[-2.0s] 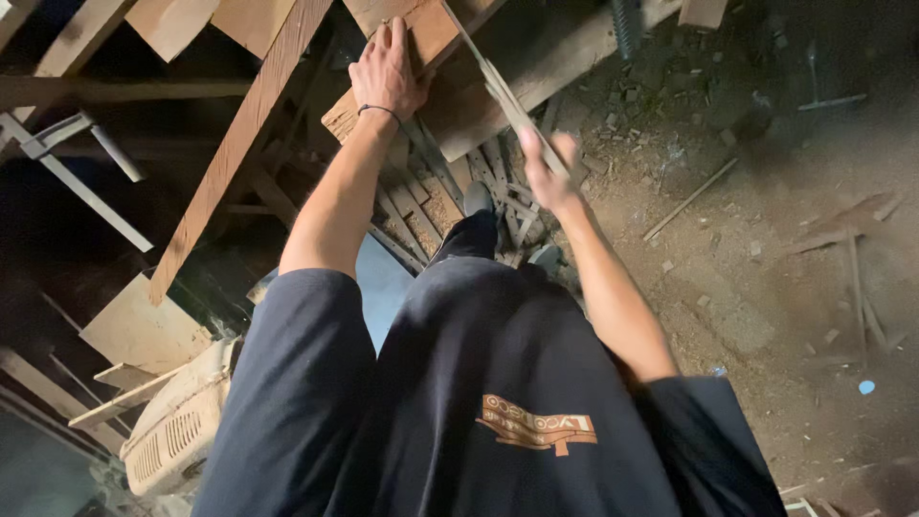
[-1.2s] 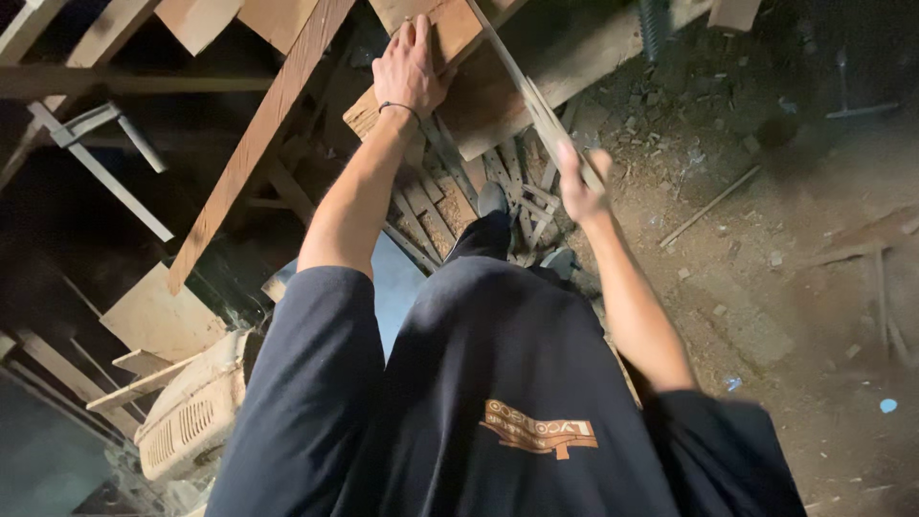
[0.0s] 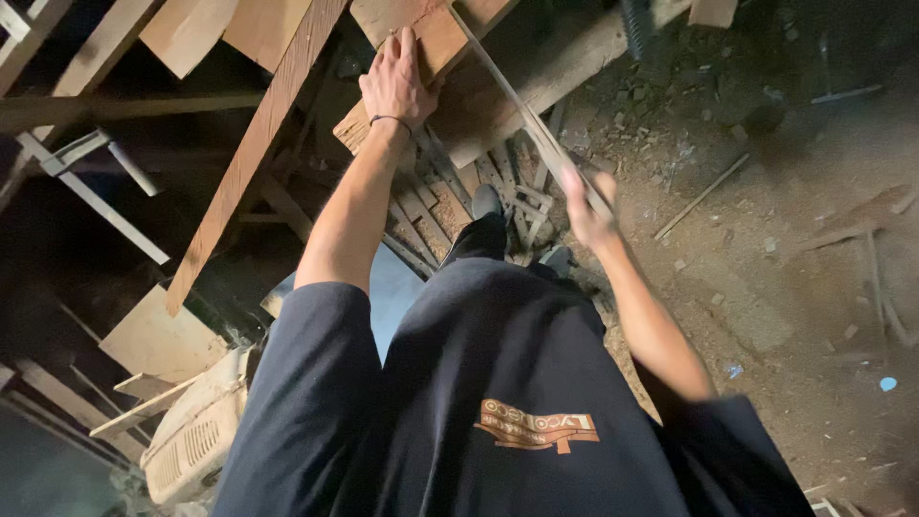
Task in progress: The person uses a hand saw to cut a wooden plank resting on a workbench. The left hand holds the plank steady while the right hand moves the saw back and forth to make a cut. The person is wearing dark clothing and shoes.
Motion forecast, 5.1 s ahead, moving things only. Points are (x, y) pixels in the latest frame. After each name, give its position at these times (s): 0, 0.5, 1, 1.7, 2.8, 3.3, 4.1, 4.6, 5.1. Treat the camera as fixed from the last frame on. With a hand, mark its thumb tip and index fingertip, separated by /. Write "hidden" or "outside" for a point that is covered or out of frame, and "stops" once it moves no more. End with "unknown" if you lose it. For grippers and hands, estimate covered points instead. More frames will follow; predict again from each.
hand saw with wooden handle: (520, 105) (512, 100) (520, 106) (535, 162) (532, 125) (533, 120) (541, 117) (539, 107) (514, 86)
thick wooden plank: (445, 36) (446, 38) (454, 44) (451, 43) (478, 26) (478, 23) (474, 10) (478, 9) (480, 21)
left hand: (437, 81)/(406, 30) (436, 81)/(408, 26) (438, 86)/(409, 36) (429, 91)/(407, 34) (454, 83)/(426, 45) (452, 85)/(423, 42) (452, 72)/(420, 34) (454, 73)/(425, 27) (449, 85)/(425, 35)
right hand: (568, 175)/(564, 203) (556, 172)/(564, 202) (562, 171)/(561, 192) (577, 229)/(577, 243) (563, 186)/(567, 213) (564, 186)/(561, 206) (583, 188)/(578, 210) (585, 182)/(580, 194) (552, 155)/(561, 183)

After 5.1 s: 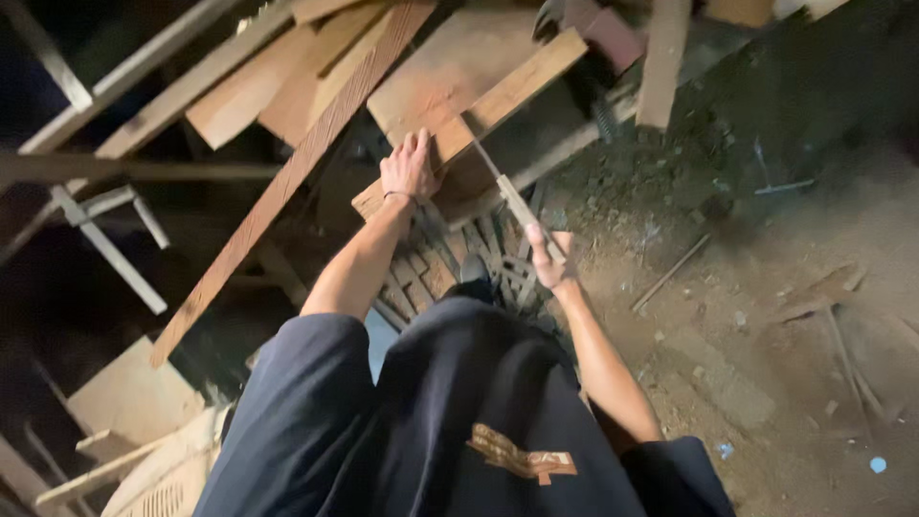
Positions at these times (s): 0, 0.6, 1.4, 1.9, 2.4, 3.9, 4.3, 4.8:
hand saw with wooden handle: (498, 174) (536, 222) (521, 196) (496, 171) (500, 170) (504, 174) (514, 198) (522, 197)
thick wooden plank: (470, 124) (461, 137) (461, 138) (465, 135) (466, 137) (447, 133) (457, 137) (454, 135)
right hand: (533, 231)/(542, 255) (575, 282)/(574, 287) (561, 250)/(569, 274) (535, 218)/(544, 242) (539, 228)/(548, 248) (538, 230)/(547, 256) (559, 257)/(570, 282) (566, 249)/(571, 271)

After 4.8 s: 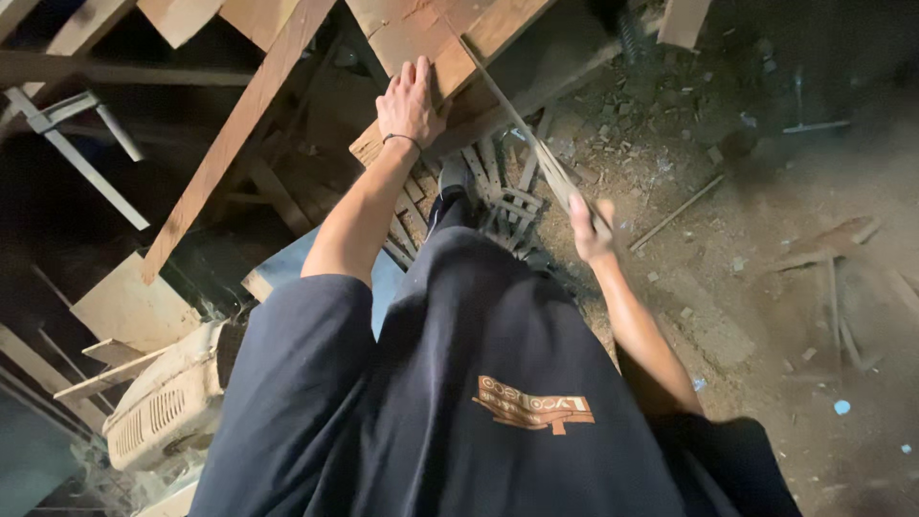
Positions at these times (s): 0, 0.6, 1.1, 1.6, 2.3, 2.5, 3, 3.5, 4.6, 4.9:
hand saw with wooden handle: (533, 139) (499, 100) (495, 94) (506, 105) (504, 99) (544, 160) (549, 172) (555, 171) (556, 171) (517, 104)
right hand: (574, 204)/(576, 226) (537, 159)/(543, 188) (531, 152)/(542, 183) (540, 161)/(548, 189) (540, 171)/(546, 198) (584, 224)/(590, 245) (588, 233)/(589, 253) (593, 235)/(597, 256) (592, 236)/(591, 258) (555, 173)/(560, 198)

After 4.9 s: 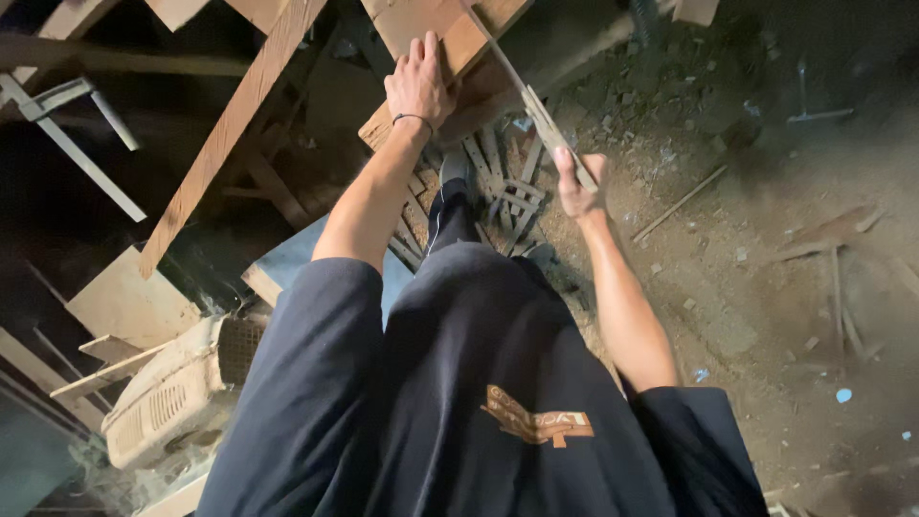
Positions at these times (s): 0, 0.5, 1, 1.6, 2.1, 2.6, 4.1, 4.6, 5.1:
hand saw with wooden handle: (523, 89) (516, 86) (511, 67) (514, 77) (499, 67) (498, 68) (530, 109) (538, 111) (561, 160)
right hand: (562, 158)/(566, 184) (554, 154)/(555, 175) (549, 129)/(548, 157) (556, 149)/(560, 177) (543, 133)/(549, 161) (542, 131)/(541, 159) (567, 172)/(572, 195) (579, 177)/(577, 199) (599, 218)/(600, 237)

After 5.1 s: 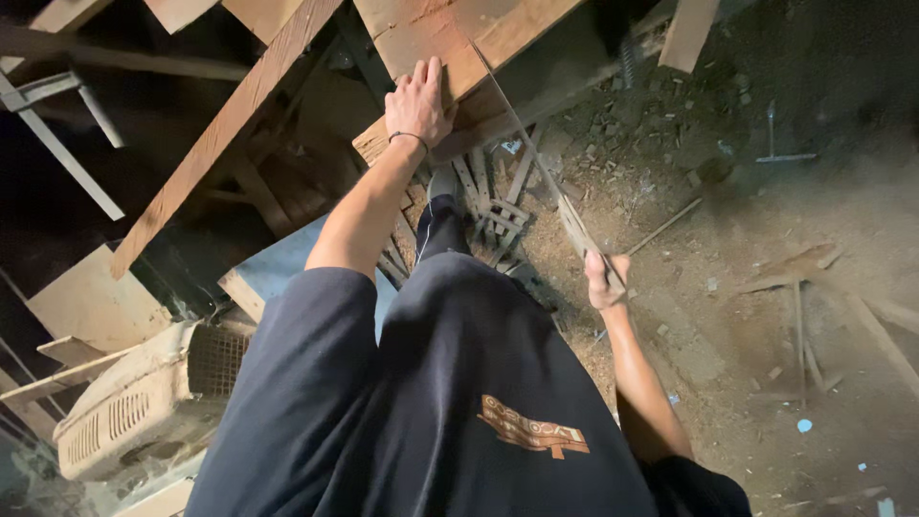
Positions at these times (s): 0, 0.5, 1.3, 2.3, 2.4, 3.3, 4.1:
hand saw with wooden handle: (554, 190) (557, 189) (508, 107) (520, 124) (499, 83) (546, 165) (513, 90)
right hand: (588, 247)/(588, 266) (592, 250)/(586, 268) (541, 171)/(540, 195) (553, 191)/(557, 216) (536, 154)/(536, 182) (576, 233)/(572, 253) (547, 159)/(549, 190)

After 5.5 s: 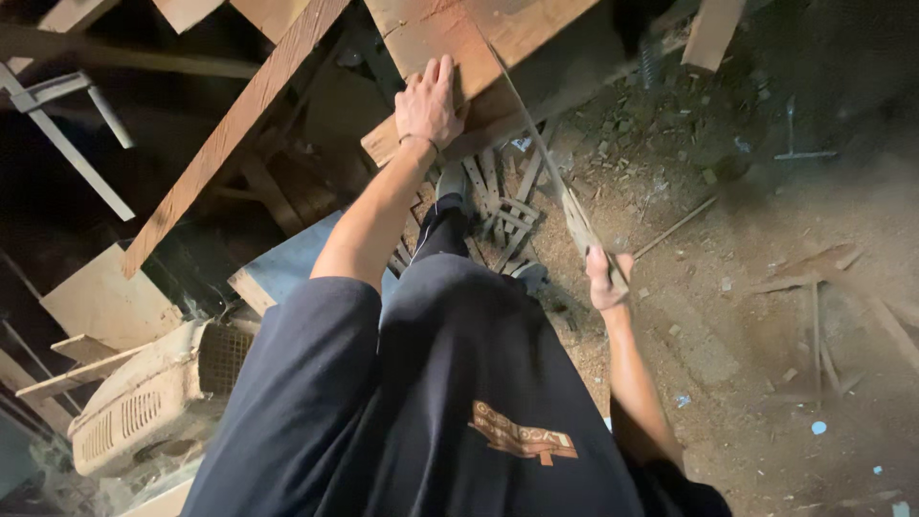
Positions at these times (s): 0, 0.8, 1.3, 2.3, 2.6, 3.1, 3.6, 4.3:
hand saw with wooden handle: (560, 184) (519, 83) (538, 116) (518, 102) (499, 88) (487, 84) (488, 84) (499, 133)
thick wooden plank: (487, 60) (496, 57) (487, 53) (495, 48) (481, 33) (469, 21) (469, 23) (473, 12)
left hand: (462, 107)/(445, 67) (462, 110)/(450, 57) (461, 109)/(447, 56) (450, 95)/(443, 34) (441, 75)/(434, 7) (432, 6)/(425, 14) (431, 1)/(422, 10) outside/(425, 10)
right hand: (599, 253)/(593, 275) (548, 154)/(545, 181) (571, 179)/(573, 203) (529, 174)/(534, 194) (490, 167)/(506, 198) (487, 166)/(493, 194) (490, 170)/(492, 200) (501, 215)/(500, 220)

